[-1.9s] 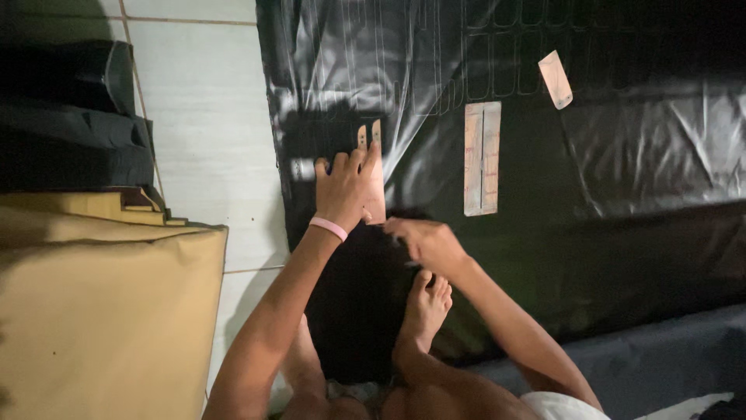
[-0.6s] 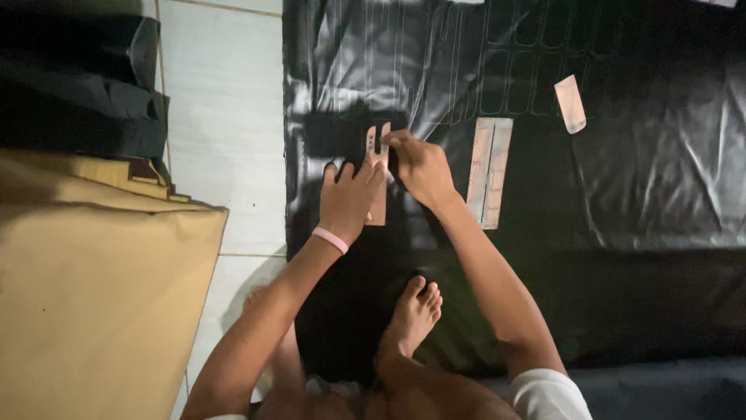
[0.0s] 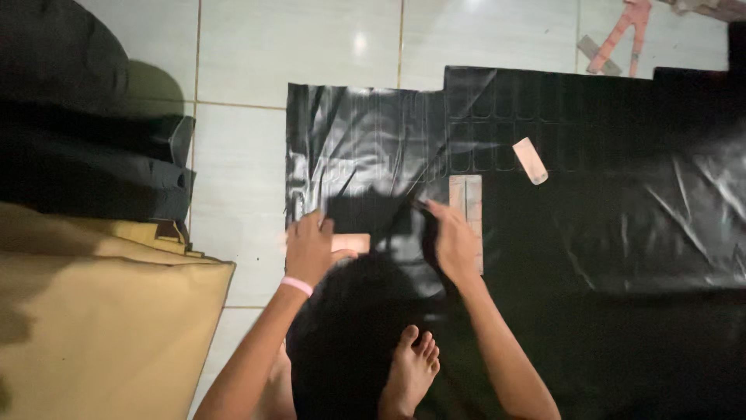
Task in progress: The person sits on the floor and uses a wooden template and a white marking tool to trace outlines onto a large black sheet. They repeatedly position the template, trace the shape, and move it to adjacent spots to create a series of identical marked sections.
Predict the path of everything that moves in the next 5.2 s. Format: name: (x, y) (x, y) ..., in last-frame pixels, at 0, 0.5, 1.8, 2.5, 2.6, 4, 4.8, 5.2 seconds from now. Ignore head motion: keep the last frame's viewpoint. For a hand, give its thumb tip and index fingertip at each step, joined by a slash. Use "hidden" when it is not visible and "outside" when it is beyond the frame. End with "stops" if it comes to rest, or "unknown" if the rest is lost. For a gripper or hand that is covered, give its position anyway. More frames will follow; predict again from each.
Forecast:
narrow pink template with forked end: (336, 243) (409, 296) (488, 266) (488, 266) (488, 266) (439, 243) (435, 242) (407, 259)
thin marking pen: (423, 204) hidden hidden outside (676, 233) hidden hidden hidden
left hand: (353, 256)/(334, 226) (367, 244)/(355, 221) (405, 251)/(408, 220) outside/(69, 393) outside (434, 282)/(430, 227) (423, 289)/(427, 229) (431, 282)/(422, 266)
right hand: (446, 222)/(435, 214) (493, 357)/(501, 344) (629, 207)/(672, 221) outside (675, 253)/(691, 246) (443, 278)/(449, 242) (438, 278)/(447, 242) (463, 255)/(468, 245)

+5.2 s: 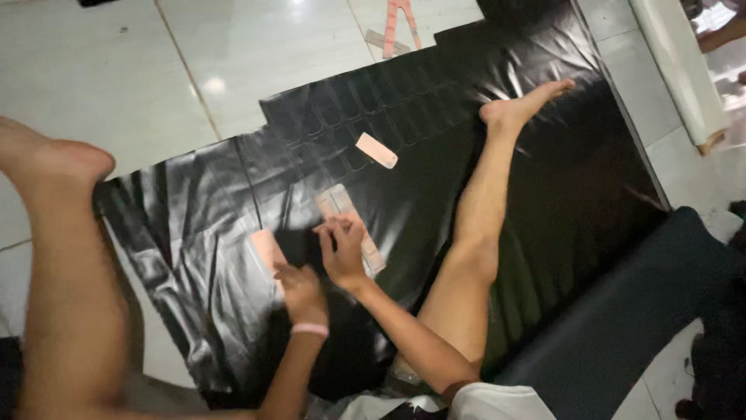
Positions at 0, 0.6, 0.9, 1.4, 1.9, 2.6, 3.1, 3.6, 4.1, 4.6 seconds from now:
narrow pink template with forked end: (275, 264) (341, 222) (347, 221) (346, 220) (350, 221) (351, 220) (349, 223) stops
thin marking pen: hidden hidden hidden (351, 182) (377, 240) (387, 254) (378, 258) (377, 264) (377, 245) (368, 252)
left hand: (308, 276)/(295, 265) (373, 249)/(370, 223) (364, 255)/(368, 226) (358, 245)/(355, 224) (360, 264)/(362, 248) (360, 265)/(363, 248) (358, 267)/(352, 232) (358, 267)/(358, 240) stops
right hand: (313, 241)/(312, 231) (359, 259)/(349, 261) (355, 223)/(346, 219) (356, 180)/(348, 178) (388, 251)/(373, 242) (399, 264)/(387, 258) (389, 262)/(375, 258) (390, 269)/(377, 264) (386, 247)/(379, 243) (377, 257)/(369, 256)

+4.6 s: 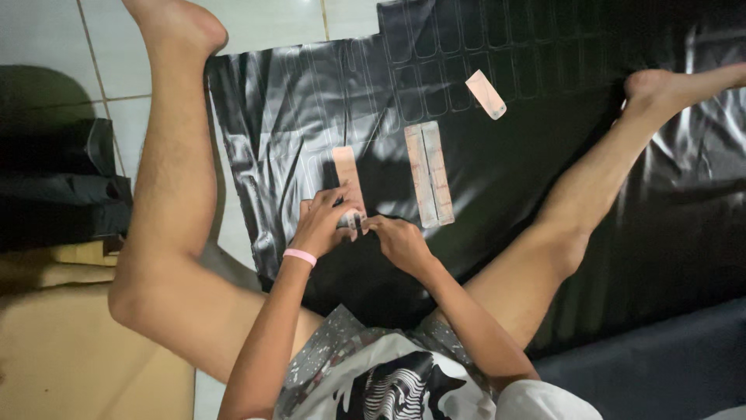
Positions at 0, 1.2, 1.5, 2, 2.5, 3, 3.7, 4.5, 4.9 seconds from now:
narrow pink template with forked end: (350, 190) (370, 199) (370, 201) (356, 194) (355, 194) (355, 195) (355, 191) (367, 187) (366, 189)
thin marking pen: (368, 223) (421, 218) (434, 217) hidden hidden hidden hidden hidden (355, 148)
left hand: (352, 237)/(358, 210) (352, 210)/(331, 178) (349, 228)/(339, 183) (353, 235)/(344, 180) (355, 236)/(345, 180) (356, 237)/(345, 181) (358, 234)/(342, 180) (398, 212)/(389, 193) (378, 185)/(363, 167)
right hand: (377, 230)/(369, 227) (375, 234)/(381, 202) (378, 240)/(379, 195) (365, 240)/(369, 199) (365, 239)/(366, 198) (365, 239)/(366, 198) (367, 237)/(368, 197) (369, 226)/(360, 225) (373, 155)/(357, 150)

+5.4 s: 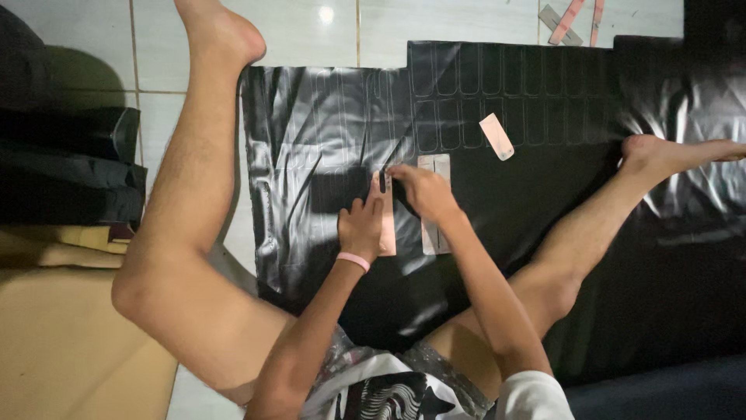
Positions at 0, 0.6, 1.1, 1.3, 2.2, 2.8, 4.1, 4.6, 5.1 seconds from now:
narrow pink template with forked end: (386, 213) (382, 217) (383, 216) (383, 216) (380, 213) (380, 214) (330, 205) (380, 221) (377, 217)
thin marking pen: (394, 171) (394, 172) (400, 258) (392, 262) (395, 187) (392, 181) (436, 222) (440, 233) (443, 244)
left hand: (378, 242)/(378, 199) (375, 254)/(380, 182) (376, 247)/(381, 182) (376, 248)/(381, 182) (374, 242)/(381, 208) (375, 250)/(381, 205) (343, 211)/(316, 204) (361, 243)/(353, 198) (369, 253)/(367, 201)
right hand: (403, 181)/(391, 174) (406, 176)/(395, 170) (414, 267)/(399, 254) (415, 276)/(397, 264) (408, 195)/(397, 186) (406, 185)/(392, 179) (448, 221)/(440, 221) (388, 262)/(394, 226) (383, 259)/(388, 220)

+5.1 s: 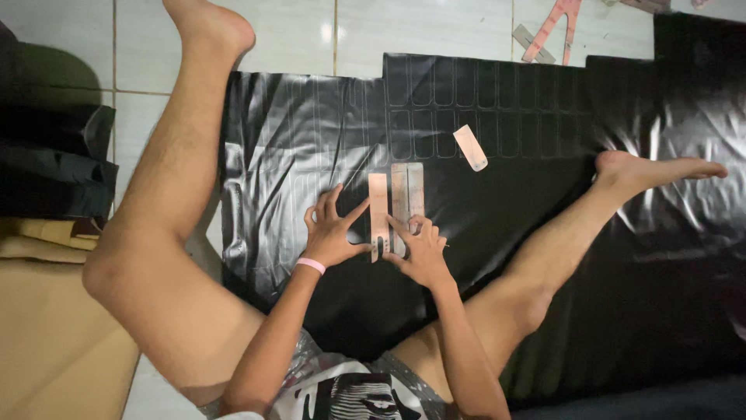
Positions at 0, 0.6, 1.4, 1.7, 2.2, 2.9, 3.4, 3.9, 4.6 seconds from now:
thin marking pen: (445, 244) hidden hidden hidden hidden (402, 179) (396, 263) (397, 262) (399, 255)
left hand: (372, 252)/(369, 202) (372, 253)/(367, 200) (386, 240)/(379, 204) (387, 251)/(393, 230) (386, 243)/(392, 223) (388, 249)/(393, 239) (386, 247)/(391, 236) (385, 249)/(390, 236) (382, 248)/(389, 230)
right hand: (385, 259)/(390, 220) (382, 256)/(387, 217) (396, 240)/(403, 209) (390, 246)/(382, 240) (382, 223)/(378, 212) (414, 198)/(404, 187) (404, 280)/(396, 268) (408, 272)/(400, 264) (413, 263)/(403, 256)

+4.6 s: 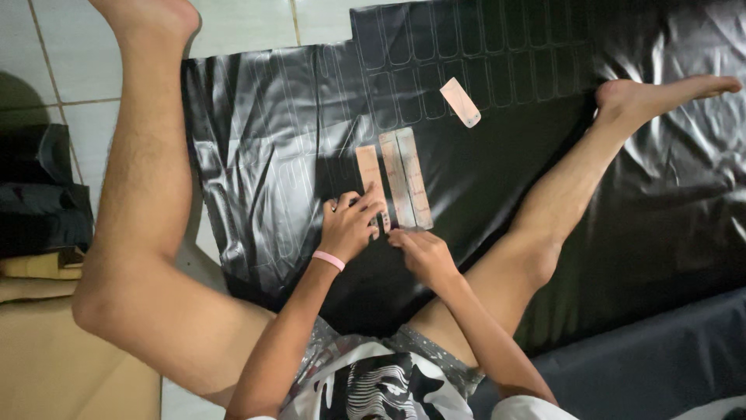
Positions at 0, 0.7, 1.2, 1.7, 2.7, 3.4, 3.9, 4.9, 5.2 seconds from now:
narrow pink template with forked end: (372, 189) (372, 189) (368, 187) (334, 190) (275, 161) stops
wide pink-grey template with center slit: (406, 180) (406, 180) (406, 180) (406, 180) (378, 180) stops
thin marking pen: (393, 234) (397, 215) (384, 218) (429, 196) hidden hidden hidden hidden hidden
left hand: (375, 230)/(380, 210) (373, 239)/(378, 209) (370, 239)/(374, 208) (339, 236)/(350, 202) (370, 230)/(361, 178) (367, 218)/(362, 179) (368, 218)/(363, 178) (382, 224)/(392, 204) (387, 221)/(394, 198)
right hand: (408, 241)/(397, 235) (412, 220)/(401, 216) (393, 224)/(384, 219) (426, 202)/(423, 193) (398, 233)/(398, 183) (397, 233)/(399, 183) (398, 233)/(400, 184) (395, 207)/(386, 205) (389, 222)/(379, 224)

